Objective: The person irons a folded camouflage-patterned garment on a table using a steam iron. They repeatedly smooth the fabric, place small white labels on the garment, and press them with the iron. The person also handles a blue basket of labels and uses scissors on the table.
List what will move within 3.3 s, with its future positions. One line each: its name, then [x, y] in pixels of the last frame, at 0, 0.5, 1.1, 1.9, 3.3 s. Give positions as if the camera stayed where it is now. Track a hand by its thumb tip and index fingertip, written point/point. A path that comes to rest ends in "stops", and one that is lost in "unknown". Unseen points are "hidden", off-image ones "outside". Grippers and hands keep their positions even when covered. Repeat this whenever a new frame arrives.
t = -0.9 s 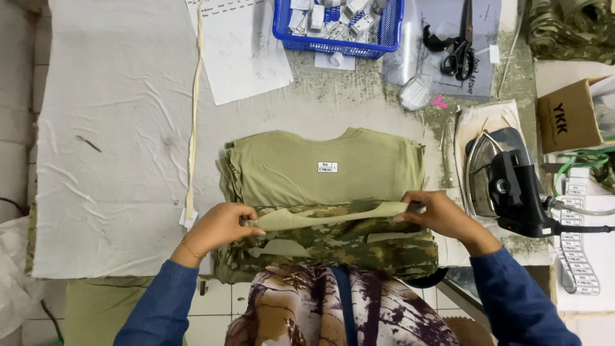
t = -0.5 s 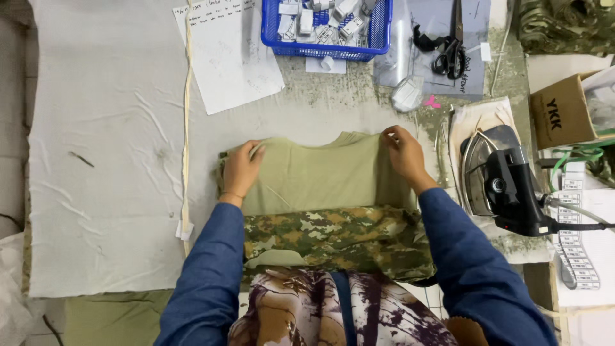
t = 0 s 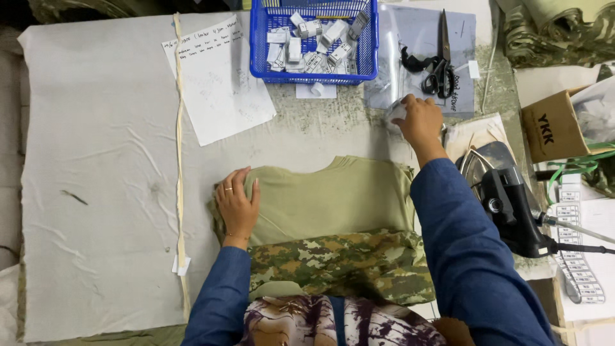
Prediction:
olive and camouflage garment: [325, 207] [325, 207] [325, 207] [325, 207] [314, 216]
small white label: hidden [414, 105] [319, 205] [318, 195] [315, 199]
black steam iron: [506, 206] [506, 206] [506, 206] [506, 206] [482, 196]
left hand: [257, 180]/[249, 169] [281, 195]/[281, 183] [319, 207]/[313, 187] [308, 197]/[279, 175] [272, 249]/[276, 250]
right hand: [397, 123]/[406, 105] [414, 108]/[413, 100] [327, 204]/[326, 196] [327, 196]/[342, 184] [477, 164]/[502, 176]

